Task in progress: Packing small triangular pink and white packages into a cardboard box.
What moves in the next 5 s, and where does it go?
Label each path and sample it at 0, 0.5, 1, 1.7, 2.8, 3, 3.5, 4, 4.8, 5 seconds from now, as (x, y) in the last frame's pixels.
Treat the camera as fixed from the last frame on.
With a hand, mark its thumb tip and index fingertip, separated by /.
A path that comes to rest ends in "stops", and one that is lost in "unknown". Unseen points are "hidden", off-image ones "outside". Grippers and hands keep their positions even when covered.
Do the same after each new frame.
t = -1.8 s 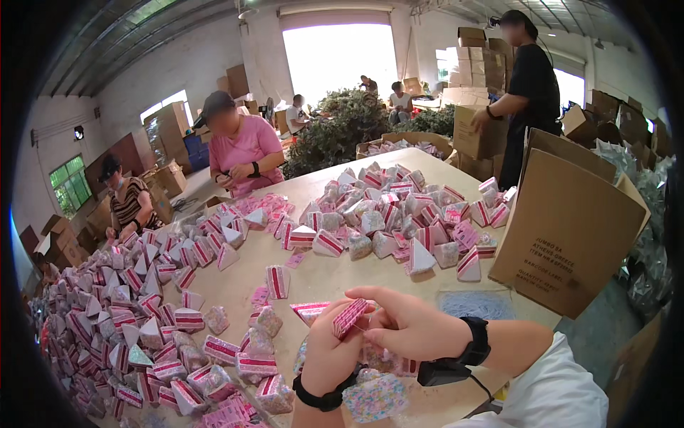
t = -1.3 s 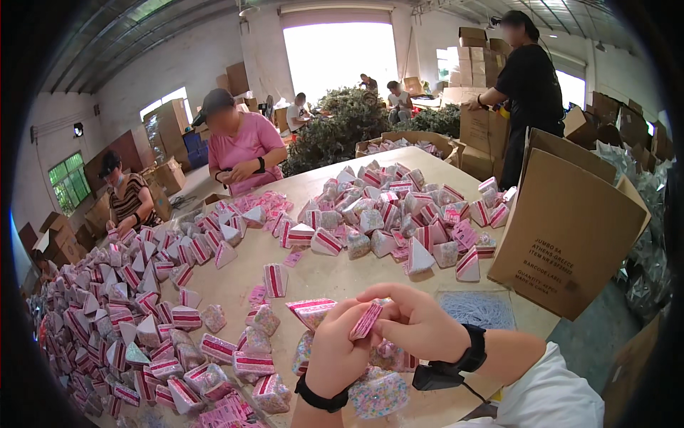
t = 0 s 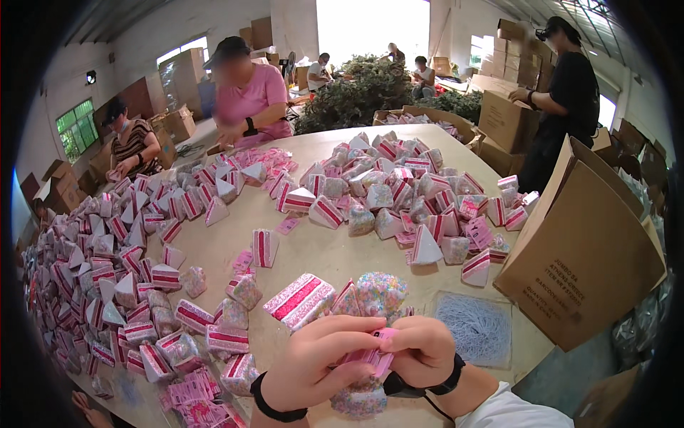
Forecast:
bunch of cake-slice ornaments with pink tags: (358, 337) (356, 338) (344, 348) (329, 360) (325, 352) (317, 348) (294, 374) (290, 356) (291, 370) (289, 370)
glittery pink and white cake-slice ornament: hidden hidden hidden (360, 322) (365, 336) (358, 331) (377, 311) stops
left hand: (370, 364)/(377, 340) (360, 358)/(369, 348) (318, 295)/(319, 297) (280, 312)/(276, 297) (282, 330)/(276, 323) (266, 321)/(264, 316) (247, 347)/(233, 325) (313, 365)/(280, 329) (276, 350)/(249, 317) (274, 347)/(269, 329)
right hand: (383, 356)/(380, 345) (381, 352)/(374, 348) (352, 323)/(351, 309) (396, 291)/(386, 288) (391, 305)/(375, 304) (368, 319)/(362, 313) (326, 334)/(327, 332) (302, 339)/(310, 338) (339, 355)/(342, 349) (352, 361)/(355, 358)

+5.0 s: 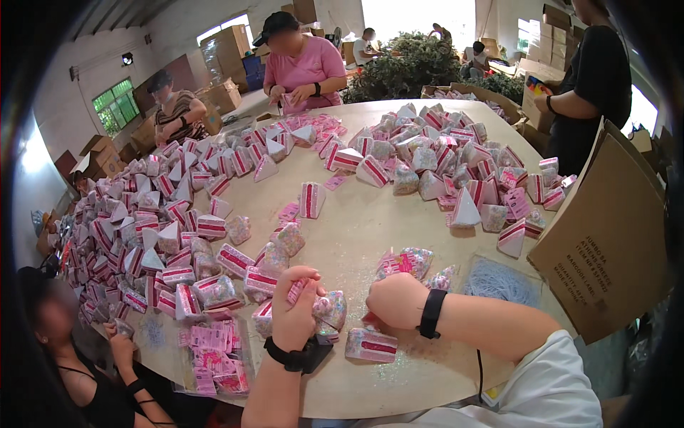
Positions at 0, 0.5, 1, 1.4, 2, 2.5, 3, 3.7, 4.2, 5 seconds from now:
bunch of cake-slice ornaments with pink tags: (323, 308) (370, 321) (374, 319) (380, 322) (364, 306) (368, 303) (384, 299) (390, 301) (385, 308) (388, 318)
glittery pink and white cake-slice ornament: (408, 263) (408, 263) (408, 263) (408, 263) (397, 267) (390, 270) (381, 253) stops
glittery pink and white cake-slice ornament: (442, 278) (442, 278) (442, 278) (442, 278) (442, 278) (442, 278) (442, 278) (440, 301) (441, 285) (409, 348)
left hand: (311, 285)/(309, 267) (353, 278)/(378, 264) (383, 316)/(365, 235) (381, 305)/(392, 280) (357, 274)/(366, 282) (365, 270)/(367, 267) (373, 269)/(381, 260) (384, 283)/(388, 279) (377, 274)/(385, 288) (353, 275)/(382, 281)
right hand: (384, 313)/(387, 310) (361, 288)/(359, 279) (372, 291)/(370, 277) (379, 291)/(380, 282) (418, 249)/(415, 243) (399, 269)/(400, 268) (414, 262)/(417, 259) (439, 323)/(451, 316) (434, 324)/(434, 316) (383, 294)/(388, 294)

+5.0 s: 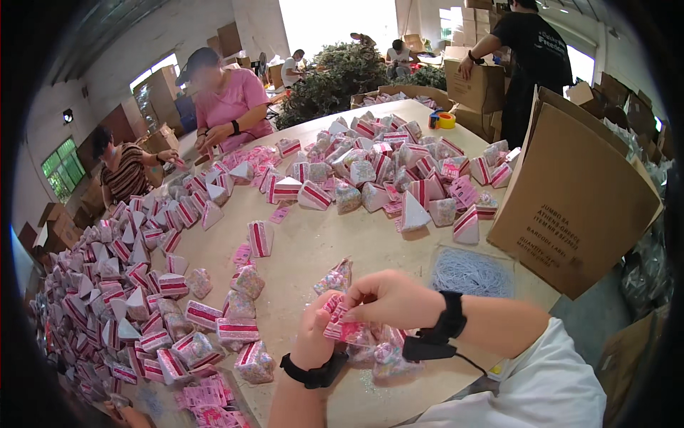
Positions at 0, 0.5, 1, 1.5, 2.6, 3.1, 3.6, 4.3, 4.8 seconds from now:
bunch of cake-slice ornaments with pink tags: (361, 340) (355, 346) (362, 345) (366, 354) (370, 357) (371, 356) (370, 349) (374, 350) (347, 324)
left hand: (315, 310)/(346, 305) (367, 328)/(350, 300) (360, 325)/(363, 299) (362, 329)/(369, 306) (349, 307)/(379, 304) (380, 342)/(386, 319) (377, 327)/(379, 306) (381, 337)/(375, 294) (324, 307)/(332, 305)
right hand: (349, 319)/(354, 317) (340, 312)/(347, 312) (361, 312)/(371, 314) (364, 319)/(361, 308) (371, 317)/(380, 309) (375, 325)/(372, 310) (373, 316)/(367, 304) (371, 324)/(370, 312) (365, 255)/(367, 250)

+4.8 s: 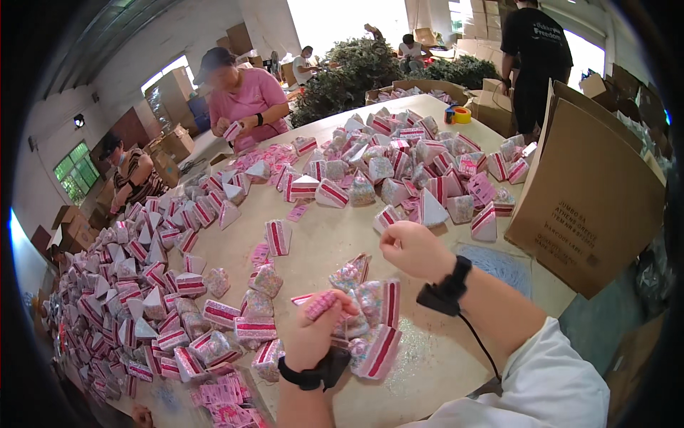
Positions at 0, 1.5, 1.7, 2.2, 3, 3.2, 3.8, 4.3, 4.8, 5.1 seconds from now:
bunch of cake-slice ornaments with pink tags: (363, 323) (316, 332) (311, 327) (341, 305) (368, 309) (361, 320) (368, 319) (363, 322) (367, 310) (371, 312)
glittery pink and white cake-slice ornament: (351, 273) (353, 315) (350, 312) hidden hidden hidden hidden hidden hidden hidden
left hand: (341, 306)/(349, 304) (278, 309)/(285, 308) (269, 308)/(275, 307) (318, 295)/(318, 291) (319, 313)/(349, 293) (308, 312)/(349, 294) (340, 326)/(364, 297) (360, 334)/(362, 309) (358, 309)/(359, 300) (346, 301)/(357, 305)
right hand: (381, 254)/(383, 248) (336, 299)/(341, 296) (346, 289)/(342, 283) (353, 298)/(356, 292) (335, 317)/(336, 310) (352, 299)/(350, 293) (352, 316)/(346, 306) (353, 316)/(357, 306) (351, 312)/(342, 300) (375, 270)/(366, 271)

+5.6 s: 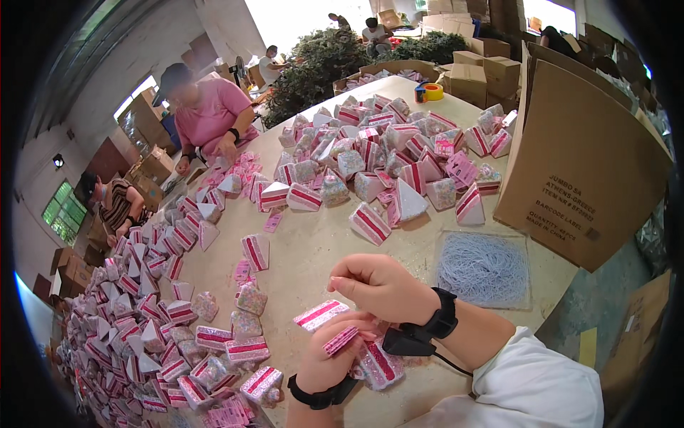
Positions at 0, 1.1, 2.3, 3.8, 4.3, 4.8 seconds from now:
bunch of cake-slice ornaments with pink tags: (355, 340) (356, 341) (343, 336) (324, 334) (331, 342) (330, 348)
left hand: (362, 336)/(371, 328) (359, 334)/(367, 329) (322, 315)/(332, 315) (315, 336)/(329, 313) (313, 330)/(312, 331) (303, 363)/(295, 362)
right hand: (335, 284)/(333, 288) (334, 304)/(335, 299) (347, 305)/(347, 299) (342, 334)/(328, 325) (337, 334)/(326, 324) (323, 367)/(319, 361)

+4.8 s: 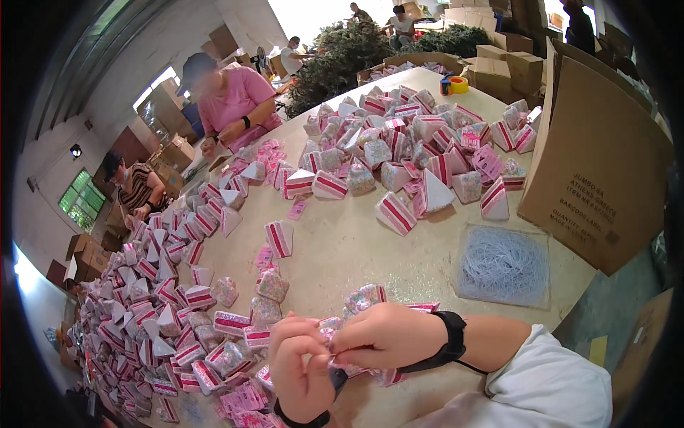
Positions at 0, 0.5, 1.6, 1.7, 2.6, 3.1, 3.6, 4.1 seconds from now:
bunch of cake-slice ornaments with pink tags: (355, 337) (349, 352) (354, 346) (356, 349) (393, 341) (372, 338) (369, 340) (364, 330)
left hand: (328, 352)/(318, 350) (328, 333)/(322, 322) (286, 340)/(281, 340) (256, 357)/(259, 351) (379, 350)/(378, 347) (351, 342)/(349, 338) (344, 336)/(345, 334) (328, 340)/(328, 337)
right hand: (346, 356)/(341, 350) (342, 337)/(342, 334) (355, 323)/(341, 324) (360, 319)/(346, 323) (372, 290)/(368, 288) (353, 308)/(349, 301) (352, 316)/(346, 304) (351, 308)/(349, 298)

